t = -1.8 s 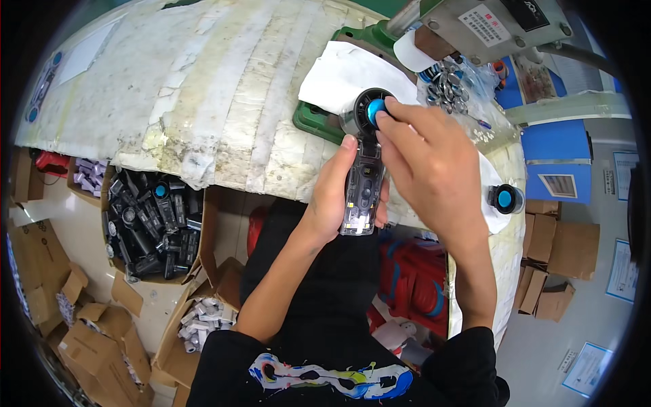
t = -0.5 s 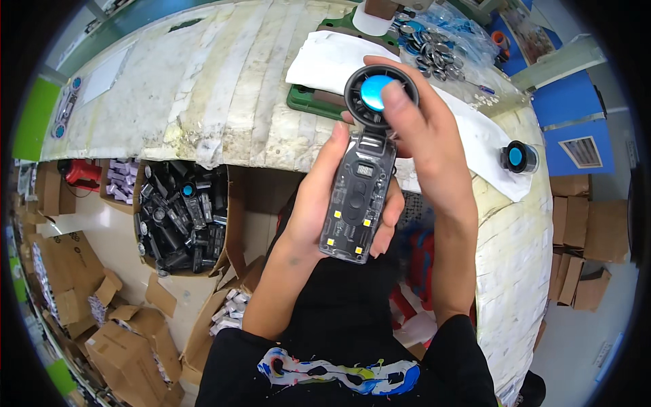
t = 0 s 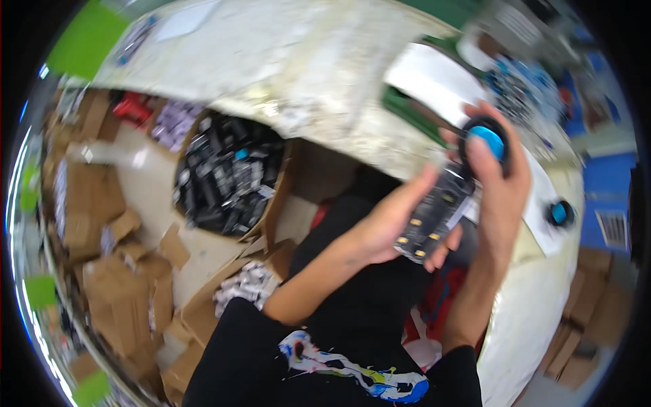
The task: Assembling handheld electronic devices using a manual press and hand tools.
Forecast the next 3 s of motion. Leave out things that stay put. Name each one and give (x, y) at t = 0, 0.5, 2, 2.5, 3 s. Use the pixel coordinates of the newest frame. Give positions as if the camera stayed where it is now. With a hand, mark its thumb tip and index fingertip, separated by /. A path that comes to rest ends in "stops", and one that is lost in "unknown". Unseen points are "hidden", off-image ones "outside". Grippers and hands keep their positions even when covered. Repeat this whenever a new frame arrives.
black handheld fan with blue cap: (454, 190) (367, 199) (441, 93) stops
left hand: (415, 161)/(457, 210) (338, 190)/(385, 213) (425, 82)/(452, 106) stops
right hand: (473, 136)/(471, 106) (394, 162)/(396, 116) unknown

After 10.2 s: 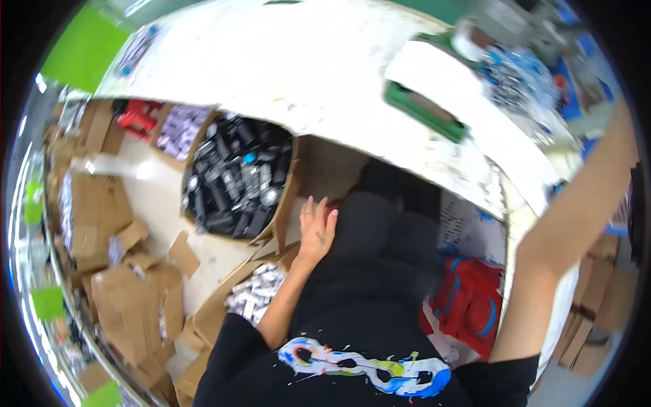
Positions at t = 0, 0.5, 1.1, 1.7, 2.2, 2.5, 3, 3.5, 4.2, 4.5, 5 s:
black handheld fan with blue cap: hidden (562, 193) (562, 193) (562, 193) (565, 209) (565, 208) (563, 204) stops
left hand: (334, 216)/(322, 200) (390, 235)/(396, 215) (399, 231)/(404, 216) (402, 225)/(404, 211) (401, 224)/(403, 211) (401, 221)/(403, 210) (400, 220)/(402, 209) (478, 268)/(494, 252) (549, 239)/(576, 200) (546, 247)/(573, 206) (546, 245)/(571, 203)

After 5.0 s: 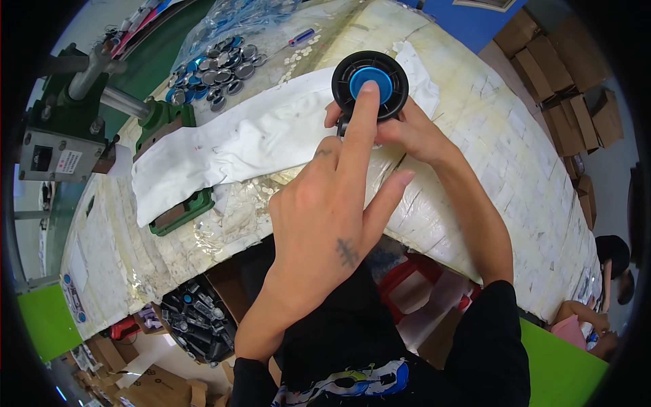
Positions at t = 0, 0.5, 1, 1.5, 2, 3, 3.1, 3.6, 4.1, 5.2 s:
black handheld fan with blue cap: (367, 95) (369, 93) (369, 95) (370, 99) (369, 95) (336, 102) (335, 103) (376, 98) (461, 98) (352, 68)
left hand: (396, 179)/(363, 95) (393, 184)/(364, 102) (391, 178)/(363, 97) (361, 244)/(358, 242) (312, 252)/(308, 266) (353, 176)/(314, 133) (353, 175)/(313, 132) (351, 172)/(310, 131) (350, 171)/(311, 130) (345, 181)/(309, 135)
right hand: (366, 133)/(338, 101) (359, 127)/(341, 111) (368, 134)/(339, 102) (356, 134)/(337, 112) (359, 128)/(347, 106) (369, 87)/(316, 74) (371, 84)/(317, 74) (408, 89)/(359, 66) (471, 112)/(456, 67) (346, 98)/(322, 62)

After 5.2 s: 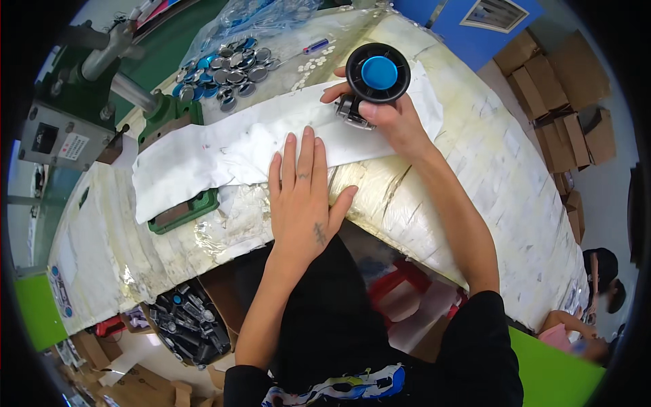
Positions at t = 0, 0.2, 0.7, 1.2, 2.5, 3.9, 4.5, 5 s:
black handheld fan with blue cap: (373, 84) (363, 91) (375, 88) (401, 86) (356, 115) (361, 107) stops
left hand: (349, 189)/(318, 143) (346, 190)/(324, 144) (354, 185)/(342, 145) (372, 183)/(352, 145) (346, 239)/(346, 235) (295, 237)/(297, 252) stops
right hand: (360, 111)/(337, 73) (352, 117)/(333, 81) (359, 115)/(341, 79) (392, 107)/(372, 75) (344, 148)/(334, 106) (347, 137)/(331, 102) (347, 138)/(330, 101) (348, 132)/(332, 99)

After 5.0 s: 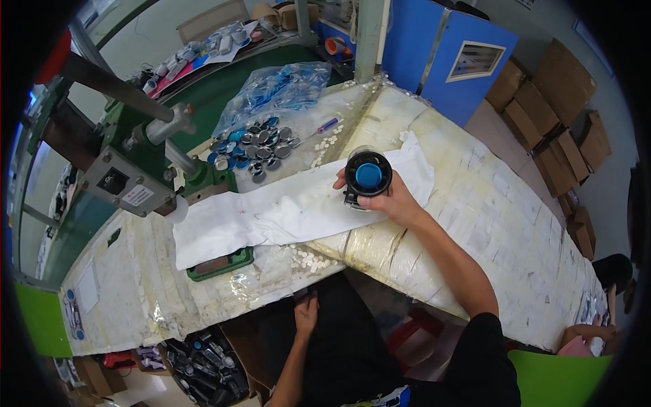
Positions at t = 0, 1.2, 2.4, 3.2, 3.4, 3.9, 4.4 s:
black handheld fan with blue cap: (366, 178) (362, 181) (370, 186) (379, 173) (374, 170) stops
right hand: (358, 201)/(344, 174) (354, 226)/(347, 177) (357, 197)/(357, 158) (355, 191)/(353, 169) (347, 196)/(350, 177) (357, 181)/(353, 178) (361, 176)/(352, 176)

